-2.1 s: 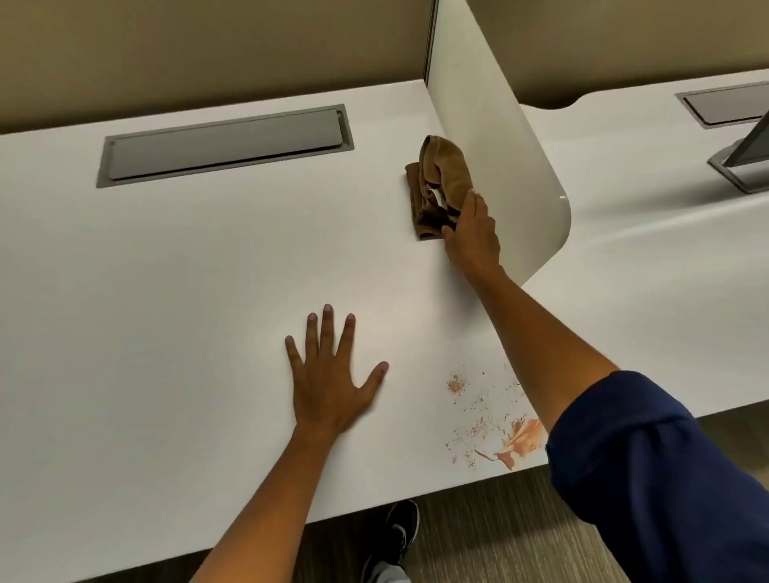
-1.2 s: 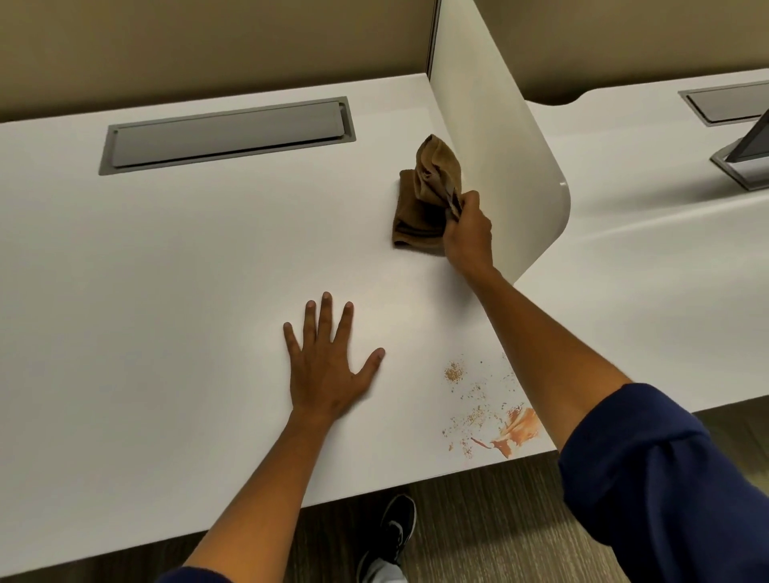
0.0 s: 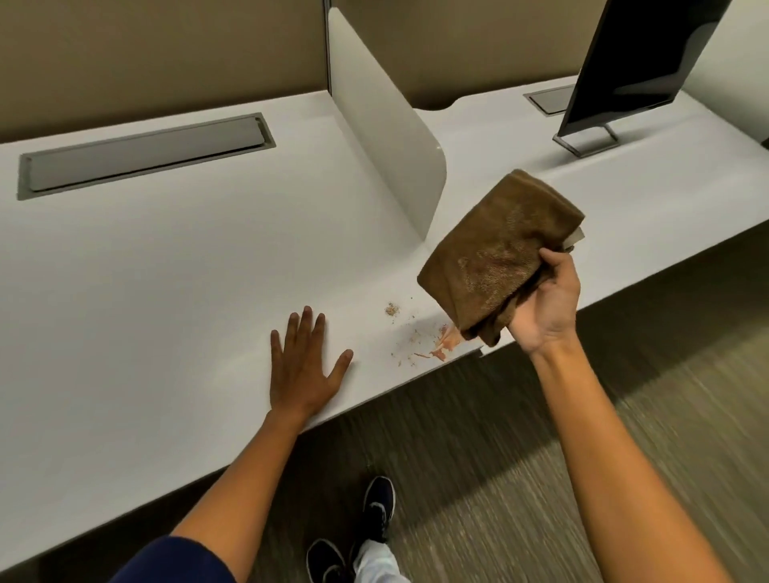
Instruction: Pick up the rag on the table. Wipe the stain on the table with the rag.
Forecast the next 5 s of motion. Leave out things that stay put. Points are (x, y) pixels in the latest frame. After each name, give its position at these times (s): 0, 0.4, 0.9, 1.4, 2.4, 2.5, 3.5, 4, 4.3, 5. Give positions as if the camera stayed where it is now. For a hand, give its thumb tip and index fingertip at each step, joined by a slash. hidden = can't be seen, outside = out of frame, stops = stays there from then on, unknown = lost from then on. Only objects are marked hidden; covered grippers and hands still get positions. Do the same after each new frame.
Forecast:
brown rag: (499, 252) (545, 330) (565, 346) (458, 313) (447, 306) (448, 306) (438, 308) (413, 333) (424, 344) (436, 300)
left hand: (347, 353)/(317, 314) (346, 361)/(318, 322) (350, 360)/(321, 320) (336, 351)/(322, 314) (339, 351)/(324, 313) (338, 350)/(324, 313) (333, 348)/(322, 313) (325, 346)/(319, 313) stops
right hand: (538, 245)/(517, 237) (573, 325)/(562, 310) (585, 338)/(587, 320) (457, 305)/(457, 304) (397, 295)/(407, 275) (387, 296)/(403, 274) (400, 302)/(393, 275) (375, 352)/(362, 327) (391, 364)/(379, 337) (413, 280)/(412, 262)

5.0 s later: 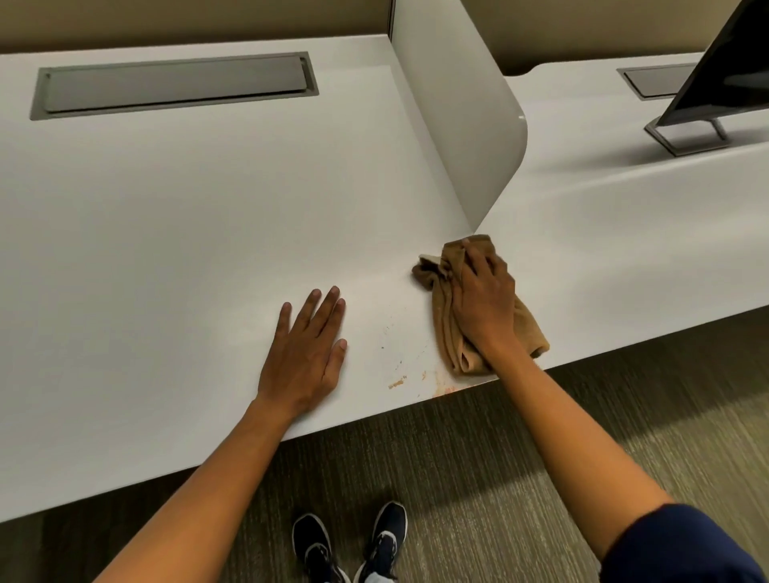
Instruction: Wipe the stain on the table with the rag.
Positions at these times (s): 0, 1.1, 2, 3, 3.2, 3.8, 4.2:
brown rag: (478, 307) (449, 383) (401, 364) (455, 353) (459, 338) stops
left hand: (340, 340)/(337, 301) (340, 341)/(338, 300) (330, 341)/(336, 299) (323, 343)/(330, 299) (324, 344)/(329, 300) (333, 311)/(337, 275) (336, 309)/(339, 272)
right hand: (454, 278)/(457, 256) (414, 357)/(420, 342) (356, 326)/(366, 324) (446, 313)/(455, 300) (450, 296)/(463, 288) (437, 337)/(440, 313) (442, 320)/(441, 298)

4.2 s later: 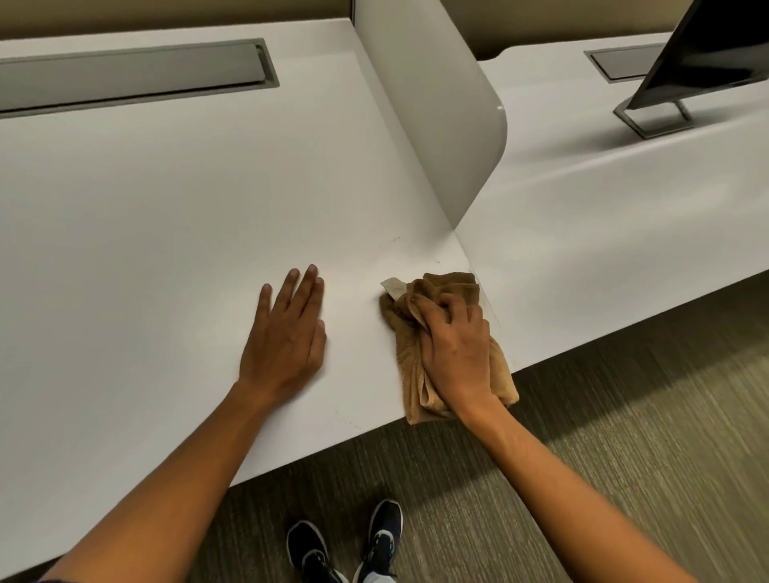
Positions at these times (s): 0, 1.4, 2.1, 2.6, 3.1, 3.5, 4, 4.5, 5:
brown rag: (447, 345) (401, 233) (421, 395) (481, 310) (495, 355) (486, 341) (462, 290) (504, 379) (481, 329)
right hand: (428, 325)/(425, 302) (385, 202)/(384, 189) (396, 379)/(398, 355) (484, 274)/(489, 263) (487, 333)/(502, 317) (485, 305)/(496, 294) (465, 255)/(474, 255) (505, 338)/(512, 340) (484, 288)/(490, 293)

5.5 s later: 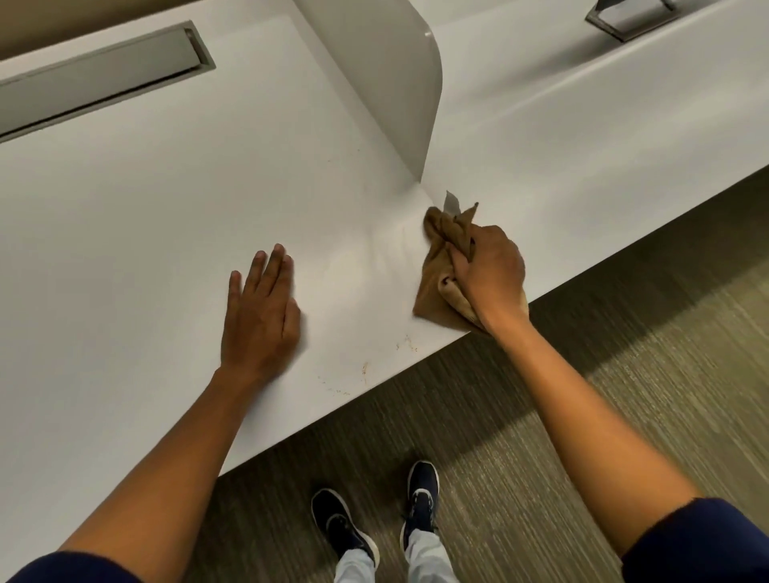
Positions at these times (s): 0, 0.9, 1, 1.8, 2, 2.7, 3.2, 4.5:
brown rag: (455, 273) (335, 406) (340, 405) (385, 412) (426, 369) (403, 385) (385, 402) (419, 369)
right hand: (456, 238)/(465, 240) (307, 388)/(310, 371) (310, 390)/(312, 370) (361, 398)/(364, 368) (410, 350)/(410, 329) (384, 365)/(387, 342) (368, 384)/(370, 360) (426, 355)/(449, 357)

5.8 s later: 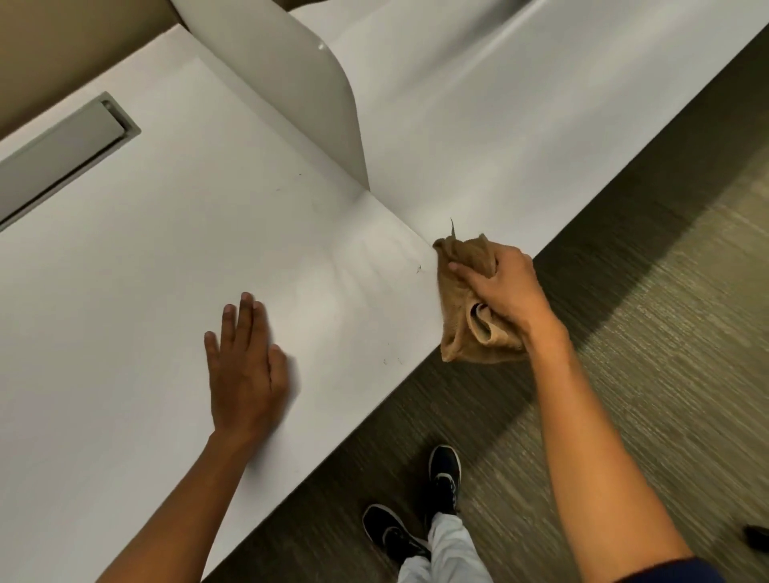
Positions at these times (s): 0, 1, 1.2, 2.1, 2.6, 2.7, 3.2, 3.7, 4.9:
brown rag: (475, 301) (436, 270) (443, 295) (421, 252) (381, 322) (377, 320) (352, 262) (284, 203) (392, 233)
right hand: (449, 262)/(456, 259) (418, 256)/(427, 247) (409, 289)/(412, 267) (402, 215)/(411, 211) (344, 325)/(354, 303) (337, 325)/(345, 299) (314, 248)/(321, 230) (233, 192)/(251, 186) (378, 215)/(371, 198)

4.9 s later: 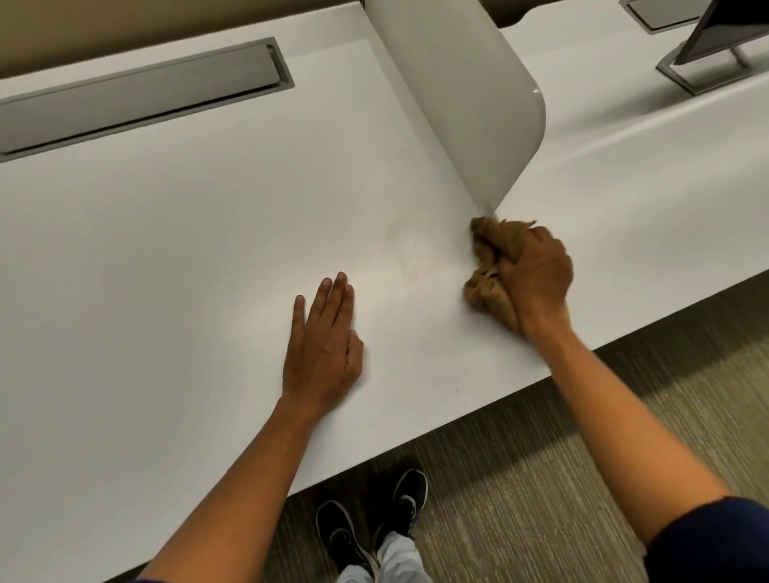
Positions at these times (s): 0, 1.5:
brown rag: (502, 274) (338, 421)
left hand: (347, 331)/(346, 288) (272, 373)/(251, 321)
right hand: (496, 253)/(495, 235) (322, 396)/(340, 369)

